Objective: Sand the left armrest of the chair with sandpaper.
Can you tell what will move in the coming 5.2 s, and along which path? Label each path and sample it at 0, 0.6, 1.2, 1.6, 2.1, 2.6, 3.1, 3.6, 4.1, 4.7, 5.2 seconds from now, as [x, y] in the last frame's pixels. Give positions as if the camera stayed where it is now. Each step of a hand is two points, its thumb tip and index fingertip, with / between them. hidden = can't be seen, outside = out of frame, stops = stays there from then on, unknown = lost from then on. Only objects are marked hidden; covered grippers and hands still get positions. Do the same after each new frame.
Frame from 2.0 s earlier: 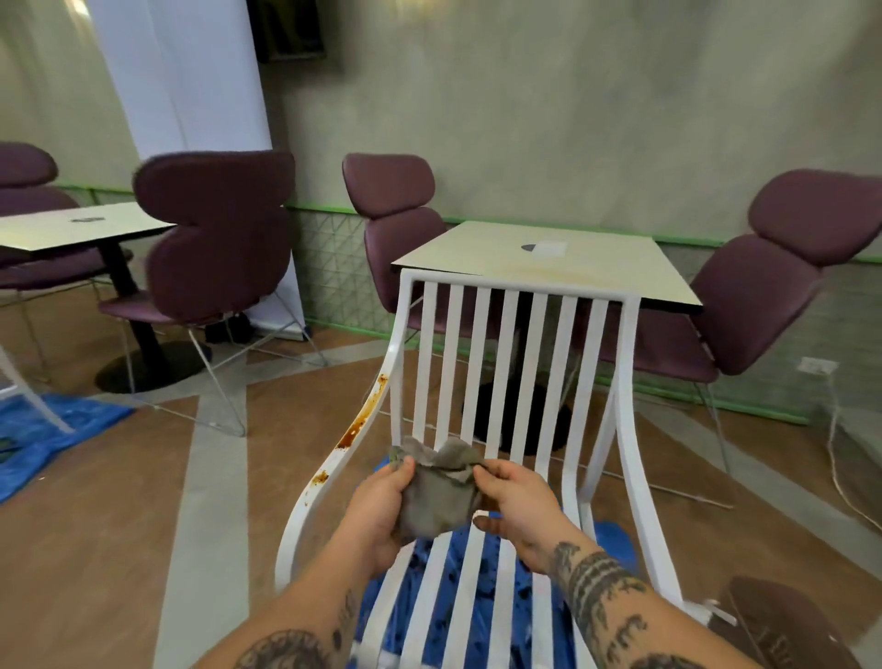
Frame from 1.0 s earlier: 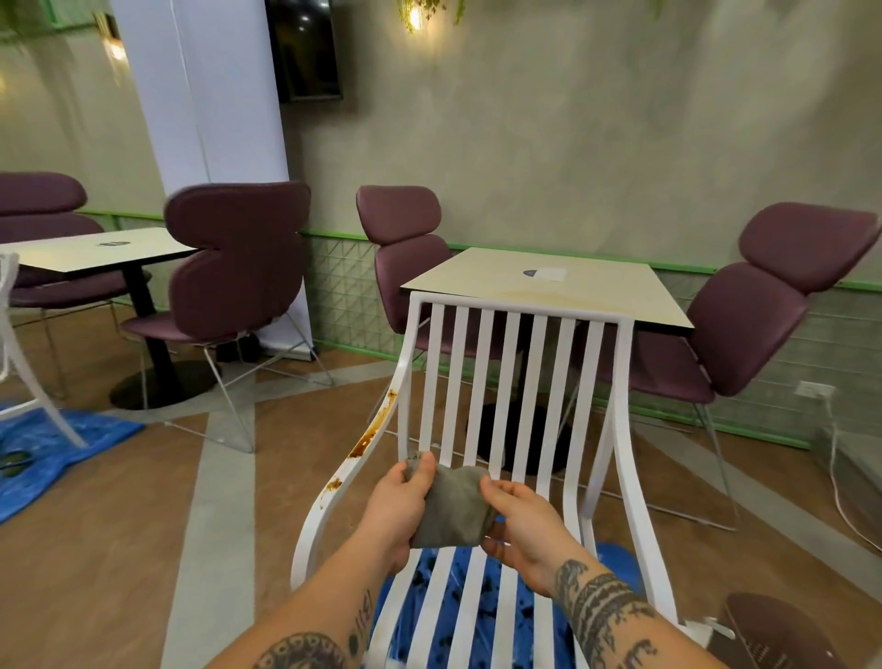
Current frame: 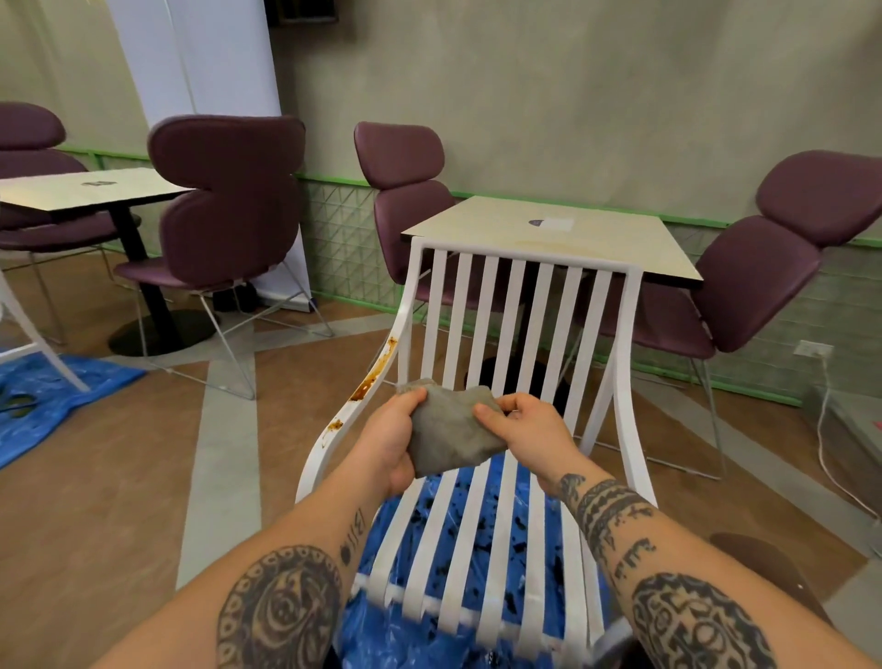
gray cloth rag: [449, 428] [470, 482] [433, 443] [396, 415] [425, 409] [417, 405] [403, 412] [411, 438] [413, 441] [416, 441] [412, 448]
left hand: [428, 390]/[440, 401] [412, 449]/[408, 449] [421, 424]/[436, 434] [388, 407]/[390, 416] [432, 412]/[426, 414] [413, 405]/[409, 412] [398, 416]/[400, 420] [398, 440]/[407, 437] [401, 442]/[407, 438] [413, 435]/[408, 438] [411, 455]/[399, 446]
right hand: [477, 399]/[485, 408] [476, 458]/[473, 469] [437, 425]/[433, 433] [444, 413]/[450, 411] [448, 431]/[462, 418] [448, 433]/[461, 419] [448, 433]/[462, 419] [448, 435]/[462, 423] [448, 437]/[462, 425] [442, 457]/[457, 439] [442, 456]/[456, 440]

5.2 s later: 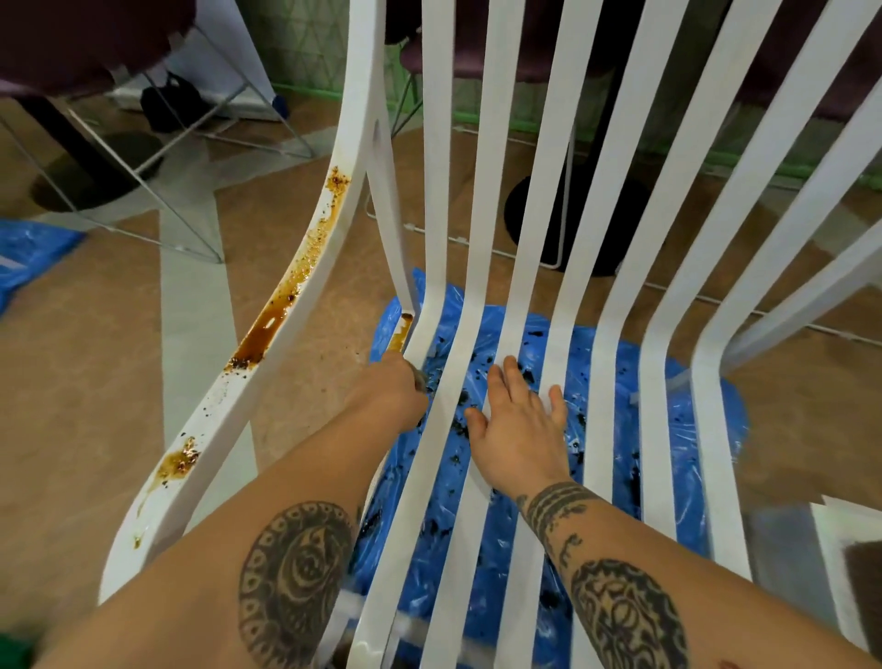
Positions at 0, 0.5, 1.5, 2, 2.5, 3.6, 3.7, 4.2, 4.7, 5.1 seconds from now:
gray cloth rag: [419, 378] [411, 384] [364, 469] [389, 409] [411, 355] [345, 514] [345, 504] [409, 479] [387, 389] [351, 502]
left hand: [417, 393]/[397, 374] [409, 387]/[385, 382] [345, 501]/[339, 491] unknown
right hand: [472, 403]/[497, 362] [472, 402]/[497, 362] [471, 405]/[494, 367] [466, 456]/[491, 406] [469, 454]/[492, 405] [471, 476]/[487, 423] [450, 482]/[451, 446] [423, 461]/[416, 457] [417, 398]/[394, 374] [374, 505]/[344, 491]

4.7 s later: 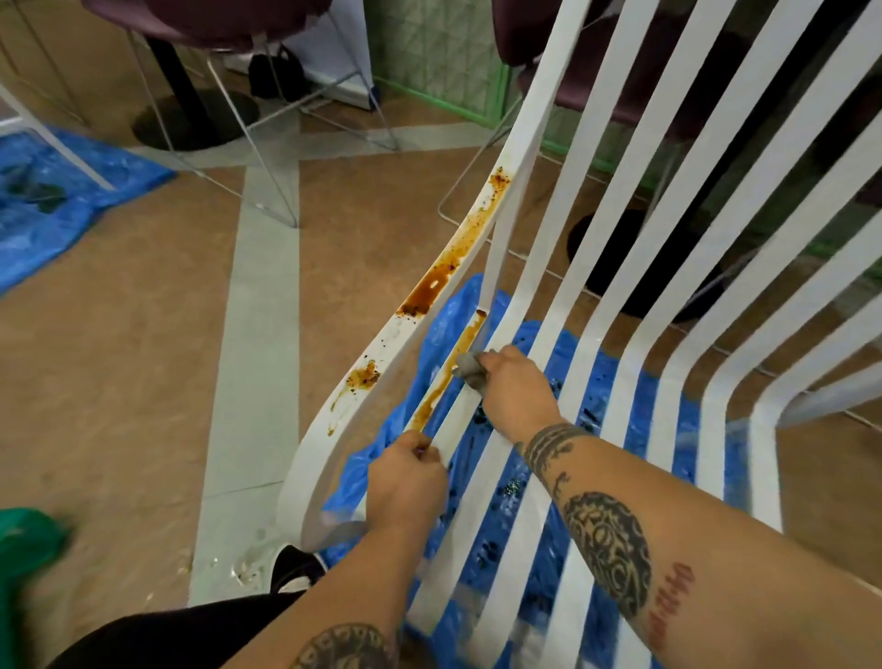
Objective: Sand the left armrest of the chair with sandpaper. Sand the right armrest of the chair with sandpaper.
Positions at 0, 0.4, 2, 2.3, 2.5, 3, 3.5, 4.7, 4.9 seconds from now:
gray cloth rag: [471, 371] [431, 460] [438, 445] [441, 522] [443, 596] [665, 566] outside hidden hidden
left hand: [422, 447]/[432, 446] [407, 444]/[413, 429] [418, 410]/[436, 399] [441, 432]/[455, 415] [445, 446]/[469, 445] [686, 493]/[654, 448] unknown
right hand: [499, 384]/[479, 359] [453, 467]/[427, 449] [437, 474]/[429, 454] unknown

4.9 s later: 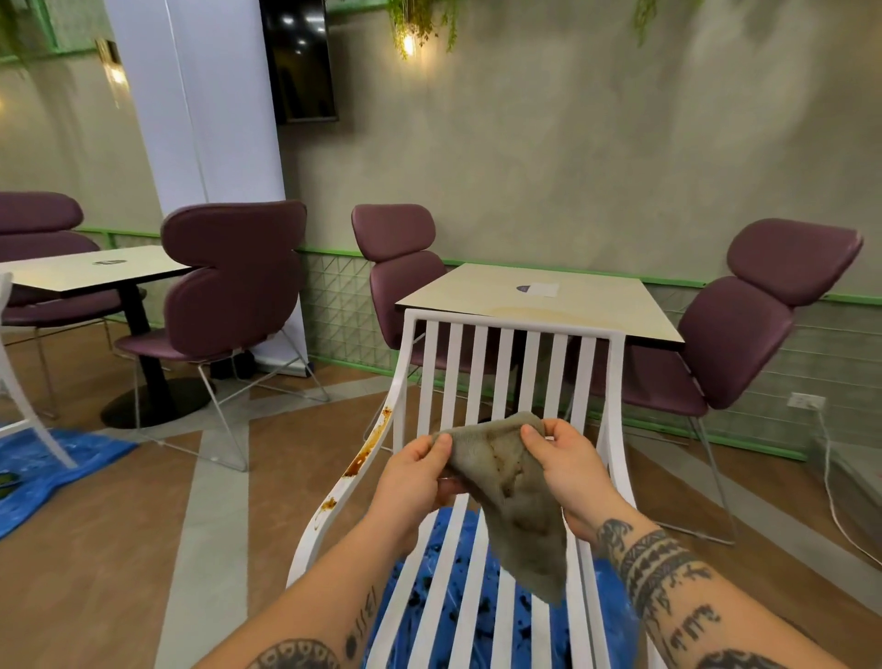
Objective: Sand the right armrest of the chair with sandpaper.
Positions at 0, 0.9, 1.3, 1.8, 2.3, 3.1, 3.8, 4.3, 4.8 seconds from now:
gray cloth rag: [510, 497] [481, 523] [495, 538] [486, 513] [504, 506] [440, 451] [391, 383] [385, 419] [382, 418]
left hand: [447, 434]/[464, 443] [450, 454]/[452, 448] [466, 533]/[476, 481] [459, 448]/[468, 462] [478, 495]/[481, 463] [430, 438]/[434, 436] [368, 421]/[375, 419] [366, 440]/[375, 435] [361, 450]/[375, 447]
right hand: [524, 425]/[517, 429] [509, 478]/[523, 464] [506, 513]/[500, 473] [516, 460]/[502, 477] [527, 457]/[511, 478] [447, 444]/[454, 420] [395, 379]/[386, 372] [391, 412]/[377, 411] [385, 410]/[375, 412]

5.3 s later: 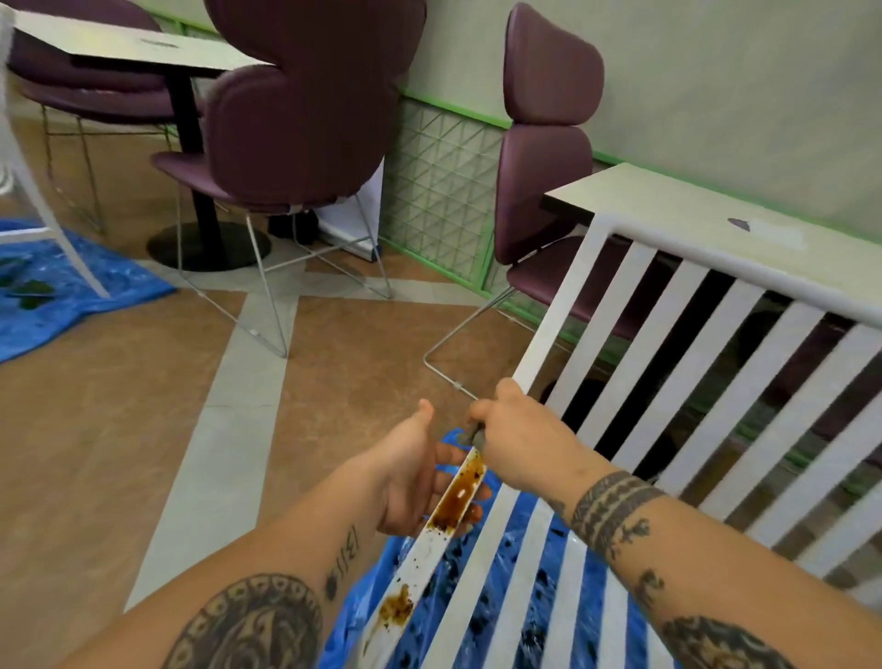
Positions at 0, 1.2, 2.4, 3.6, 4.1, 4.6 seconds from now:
gray cloth rag: [474, 436] [515, 417] [517, 396] [518, 503] [458, 406] [458, 460]
left hand: [428, 400]/[480, 469] [502, 398]/[498, 430] [493, 393]/[504, 400] [499, 425]/[508, 400] [455, 385]/[457, 364] [493, 449]/[479, 442]
right hand: [483, 424]/[472, 426] [530, 403]/[525, 376] [501, 398]/[508, 383] [513, 475]/[501, 454] [528, 395]/[512, 395] [501, 422]/[519, 418]

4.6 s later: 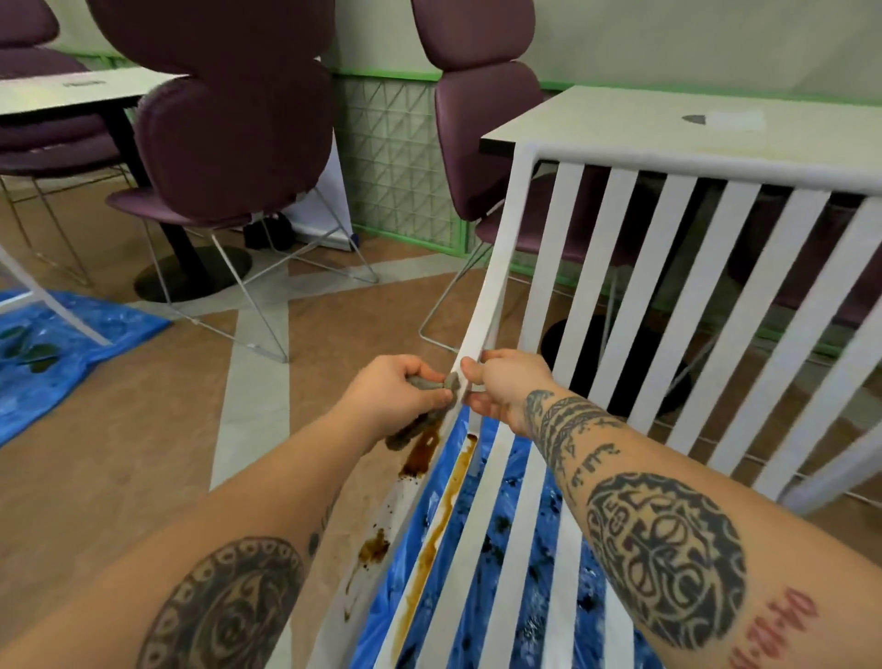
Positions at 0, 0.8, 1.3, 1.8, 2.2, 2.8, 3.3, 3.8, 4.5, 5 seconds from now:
gray cloth rag: [425, 412] [390, 481] [392, 478] [347, 542] [352, 589] [416, 508] [444, 448] [390, 556] outside outside
left hand: [454, 395]/[442, 391] [426, 458]/[409, 448] [433, 456]/[403, 447] [353, 486]/[364, 513] [381, 565]/[378, 532] [404, 434]/[438, 449] [371, 504]/[388, 535] [249, 449]/[336, 491] [220, 470]/[323, 503] [259, 460]/[348, 507]
right hand: [464, 369]/[479, 361] [458, 365]/[476, 374] [451, 457]/[446, 435] [465, 480]/[464, 460] [443, 511]/[444, 490] [431, 470]/[409, 450] [447, 430]/[447, 398] [404, 554]/[368, 516] outside/[294, 668] outside

